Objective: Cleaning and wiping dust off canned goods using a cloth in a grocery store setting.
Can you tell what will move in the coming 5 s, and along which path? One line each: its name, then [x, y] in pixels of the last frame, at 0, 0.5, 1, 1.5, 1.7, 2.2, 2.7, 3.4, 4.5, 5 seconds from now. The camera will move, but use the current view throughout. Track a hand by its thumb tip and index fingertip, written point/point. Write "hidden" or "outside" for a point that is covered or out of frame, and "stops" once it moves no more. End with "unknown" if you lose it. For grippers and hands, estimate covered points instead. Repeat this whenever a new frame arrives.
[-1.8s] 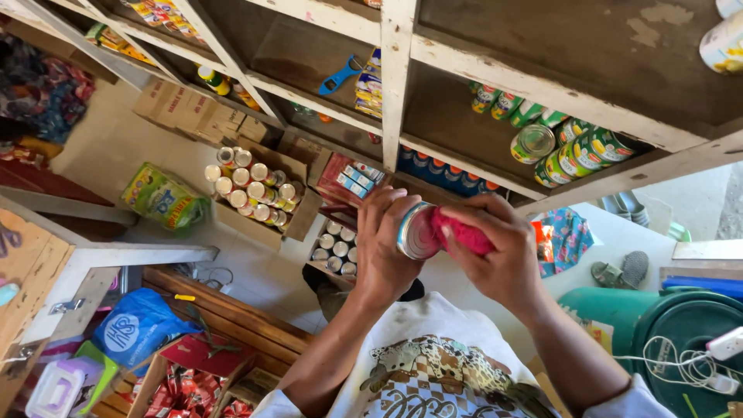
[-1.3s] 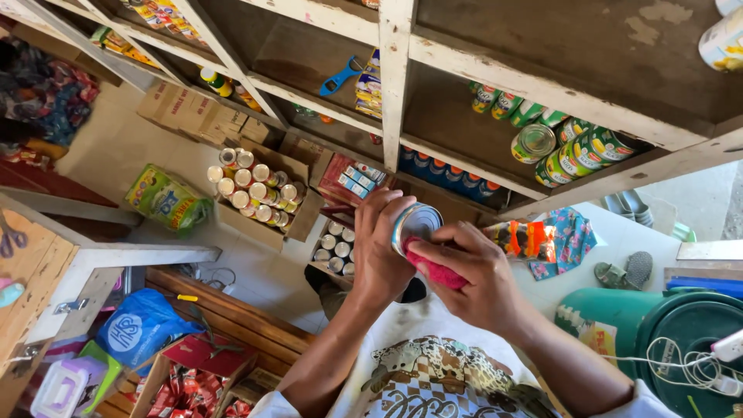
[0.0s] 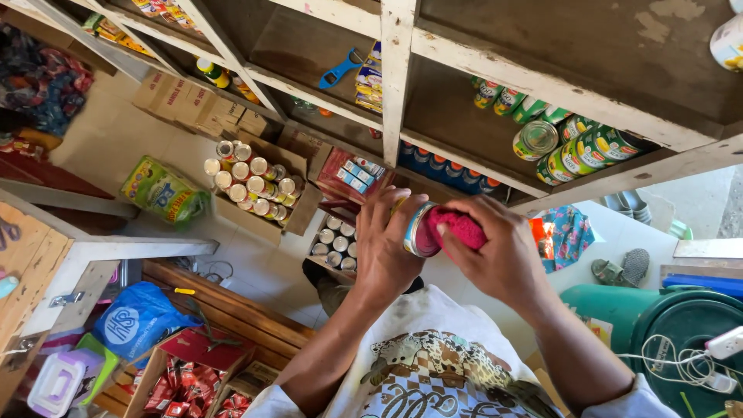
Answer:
left hand: [431, 228]/[426, 194] [430, 235]/[421, 195] [423, 242]/[412, 195] [421, 240]/[406, 198] [429, 234]/[408, 199] [428, 230]/[413, 200] [428, 248]/[430, 207] [439, 262]/[438, 214] [442, 254]/[440, 210] [439, 245]/[431, 203]
right hand: [442, 229]/[443, 209] [439, 218]/[431, 211] [438, 243]/[428, 239] [425, 264]/[422, 255] [466, 248]/[452, 228] [447, 254]/[444, 237] [438, 264]/[431, 268] [431, 264]/[426, 265] [458, 232]/[447, 226] [451, 236]/[447, 225]

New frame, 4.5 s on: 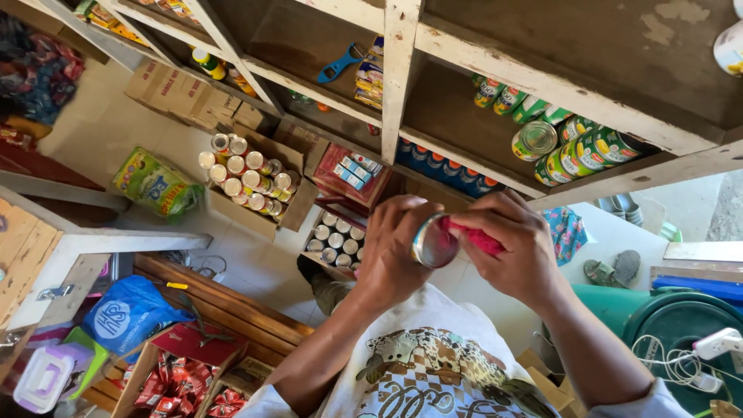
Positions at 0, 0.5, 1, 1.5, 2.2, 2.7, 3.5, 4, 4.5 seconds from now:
left hand: [442, 249]/[441, 205] [439, 241]/[432, 198] [433, 234]/[426, 190] [436, 235]/[424, 192] [438, 234]/[425, 193] [435, 233]/[429, 191] [431, 230]/[425, 191] [431, 237]/[418, 197] [431, 237]/[413, 199]
right hand: [459, 228]/[448, 221] [452, 231]/[448, 220] [426, 251]/[425, 235] [444, 237]/[437, 223] [448, 229]/[443, 213] [429, 236]/[426, 219] [427, 253]/[415, 252] [449, 242]/[447, 235] [454, 251]/[450, 245]

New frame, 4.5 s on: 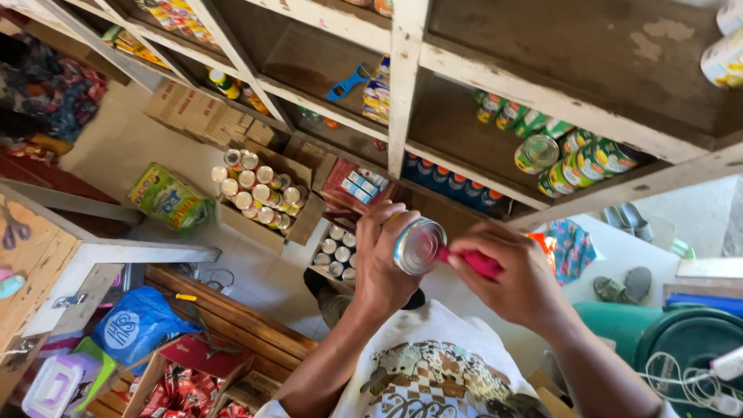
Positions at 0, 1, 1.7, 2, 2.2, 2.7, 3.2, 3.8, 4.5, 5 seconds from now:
left hand: [434, 248]/[417, 211] [452, 358]/[476, 274] [446, 337]/[458, 244] [447, 345]/[464, 245] [443, 338]/[454, 230] [449, 341]/[463, 235] [448, 346]/[463, 243] [443, 285]/[439, 224] [446, 262]/[448, 226] [456, 271]/[456, 228]
right hand: [456, 261]/[452, 254] [473, 241]/[467, 238] [477, 240]/[472, 230] [466, 263]/[468, 247] [477, 242]/[482, 226] [455, 260]/[451, 241] [463, 260]/[460, 245] [455, 262]/[450, 249] [444, 264]/[433, 258] [445, 268]/[438, 265]

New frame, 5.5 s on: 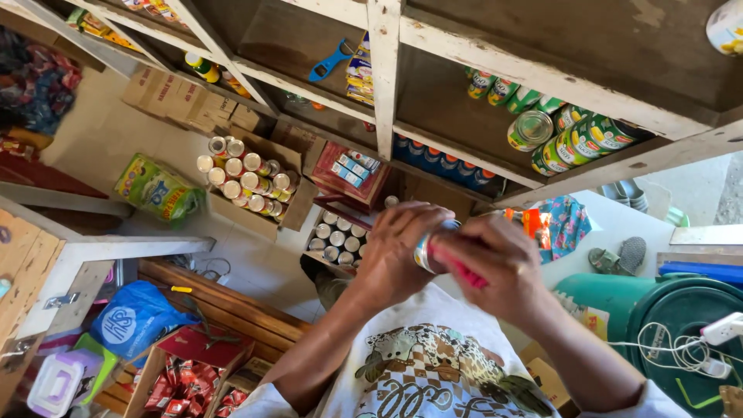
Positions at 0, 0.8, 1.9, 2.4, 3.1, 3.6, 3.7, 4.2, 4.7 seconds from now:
left hand: [455, 257]/[449, 215] [445, 245]/[441, 199] [426, 246]/[425, 203] [448, 240]/[432, 205] [434, 238]/[433, 204] [368, 204]/[385, 193] [353, 196]/[391, 196] [356, 196]/[393, 195] [368, 201]/[394, 199]
right hand: [444, 251]/[435, 241] [445, 262]/[433, 258] [424, 268]/[425, 251] [450, 238]/[450, 225] [430, 257]/[414, 251] [467, 234]/[471, 219] [463, 239]/[465, 221] [442, 247]/[440, 230] [442, 239]/[440, 218]

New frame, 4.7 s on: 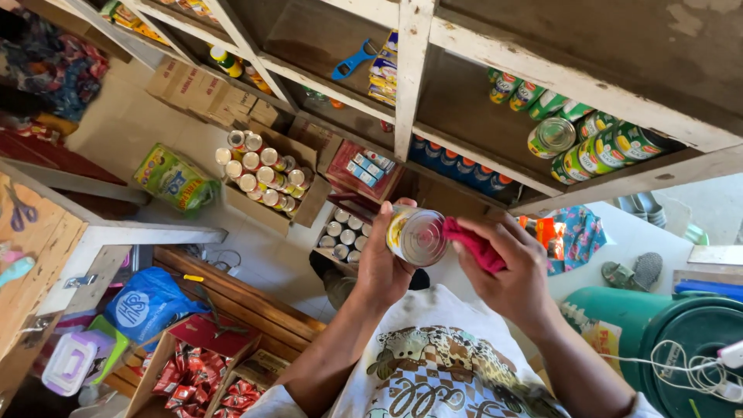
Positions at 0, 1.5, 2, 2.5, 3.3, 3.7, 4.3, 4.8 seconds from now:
left hand: [383, 203]/[408, 201] [401, 198]/[420, 197] [403, 200]/[421, 199] [402, 200]/[419, 198] [409, 201]/[421, 198] [394, 193]/[413, 192] [384, 199]/[399, 191] [384, 198]/[396, 181]
right hand: [457, 244]/[457, 223] [428, 262]/[418, 254] [459, 228]/[449, 215] [428, 260]/[418, 251] [444, 234]/[439, 222] [450, 239]/[443, 226] [449, 234]/[451, 225] [437, 262]/[435, 256]

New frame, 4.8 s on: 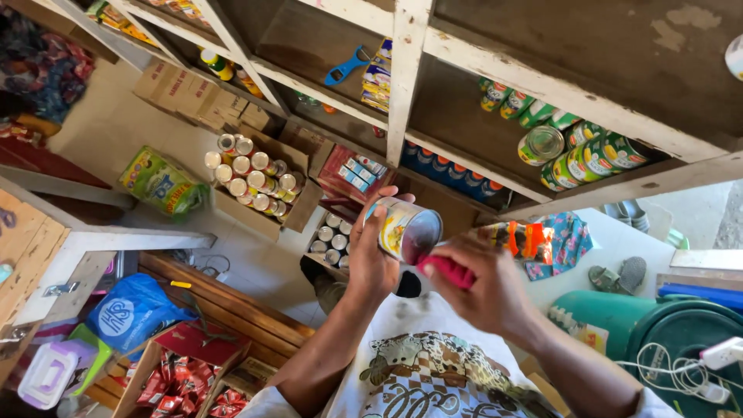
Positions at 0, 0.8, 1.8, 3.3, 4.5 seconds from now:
left hand: [380, 205]/[392, 188] [390, 213]/[404, 203] [398, 208]/[411, 204] [414, 213]/[422, 210] [408, 205]/[421, 205]
right hand: [432, 269]/[430, 263] [453, 229]/[449, 224] [427, 249]/[422, 241] [451, 260]/[448, 255] [459, 248]/[461, 246]

